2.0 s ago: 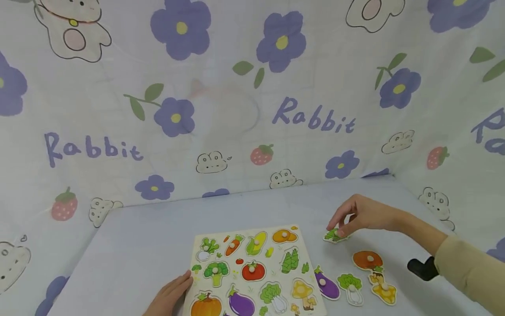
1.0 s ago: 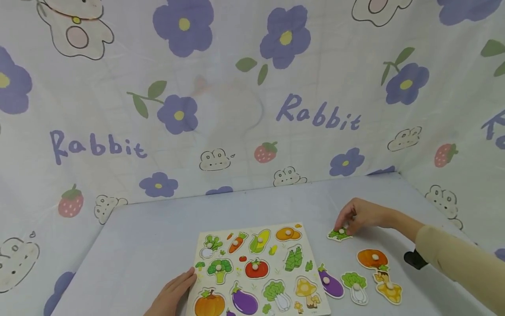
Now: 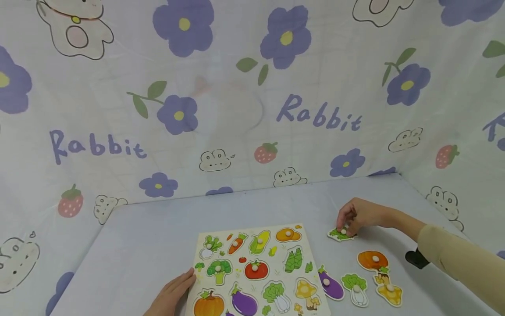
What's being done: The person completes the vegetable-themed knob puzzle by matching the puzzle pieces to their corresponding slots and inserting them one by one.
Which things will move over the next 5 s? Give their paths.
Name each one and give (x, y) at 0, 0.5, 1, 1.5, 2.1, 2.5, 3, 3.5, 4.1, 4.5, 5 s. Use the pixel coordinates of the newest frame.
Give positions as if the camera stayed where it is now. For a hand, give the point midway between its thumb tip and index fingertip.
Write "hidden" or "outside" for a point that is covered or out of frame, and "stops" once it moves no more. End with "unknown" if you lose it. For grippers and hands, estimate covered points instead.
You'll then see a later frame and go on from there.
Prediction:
green pea pod puzzle piece: (341, 233) (342, 229) (339, 226) (326, 228) (309, 238) (296, 250) (291, 260) stops
right hand: (338, 225) (340, 220) (336, 218) (325, 220) (310, 228) (300, 238) (293, 248) stops

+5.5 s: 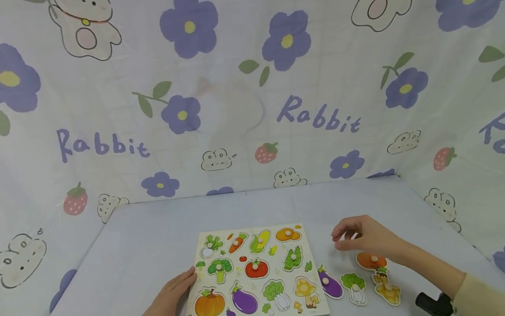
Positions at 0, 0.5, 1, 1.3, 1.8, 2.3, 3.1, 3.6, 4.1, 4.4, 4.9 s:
orange pumpkin puzzle piece: (372, 261) (372, 261) (372, 261) (372, 260) (372, 249) (372, 250) (371, 241) (336, 238) (271, 264) (250, 275) (232, 290)
right hand: (330, 234) (362, 236) (368, 247) (366, 249) (366, 239) (366, 241) (363, 232) (331, 229) (274, 255) (253, 264) (238, 275)

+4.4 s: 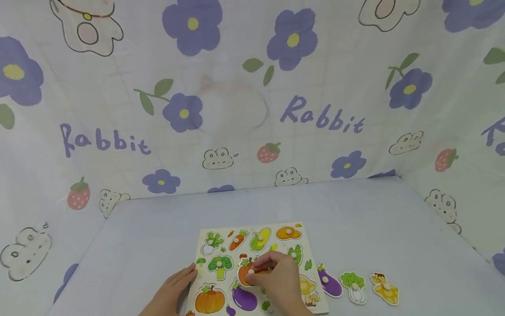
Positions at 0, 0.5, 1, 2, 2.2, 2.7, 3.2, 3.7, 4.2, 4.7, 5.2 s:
orange pumpkin puzzle piece: (250, 273) (232, 287) (222, 296) (209, 301) stops
right hand: (253, 262) (238, 272) (229, 279) (216, 285) (216, 284) (216, 284) (215, 285) (216, 285) (216, 284) (260, 247) (321, 253)

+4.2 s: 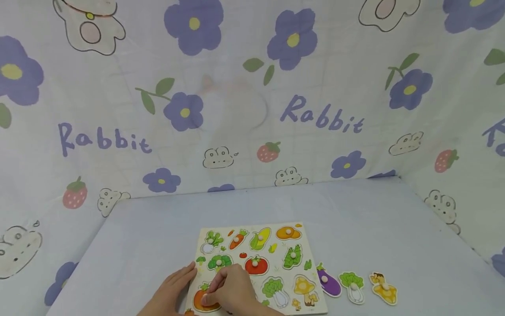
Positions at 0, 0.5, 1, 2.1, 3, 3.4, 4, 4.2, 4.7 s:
right hand: (215, 283) (259, 245) (320, 252) (321, 268) (322, 269) (322, 270) (325, 271) (327, 269) (320, 262)

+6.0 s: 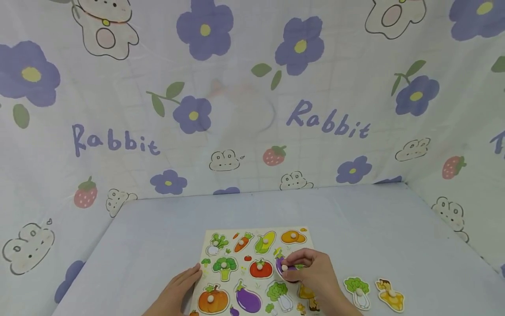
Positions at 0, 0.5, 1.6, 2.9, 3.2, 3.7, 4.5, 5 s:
purple eggplant puzzle piece: (286, 269) (262, 283) (245, 297) stops
right hand: (285, 257) (264, 271) (248, 284) (250, 284) (250, 284) (250, 282) (344, 260) (350, 267)

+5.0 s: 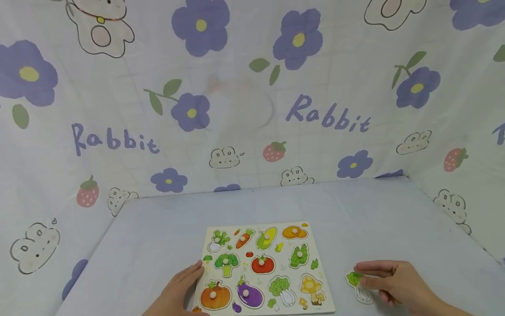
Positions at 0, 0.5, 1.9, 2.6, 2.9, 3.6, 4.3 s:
green and white cabbage puzzle piece: (360, 286) (360, 286) (354, 283) (323, 269) (300, 276) (284, 285) (282, 290)
right hand: (351, 262) (353, 272) (348, 270) (320, 257) (299, 262) (284, 270) (283, 276)

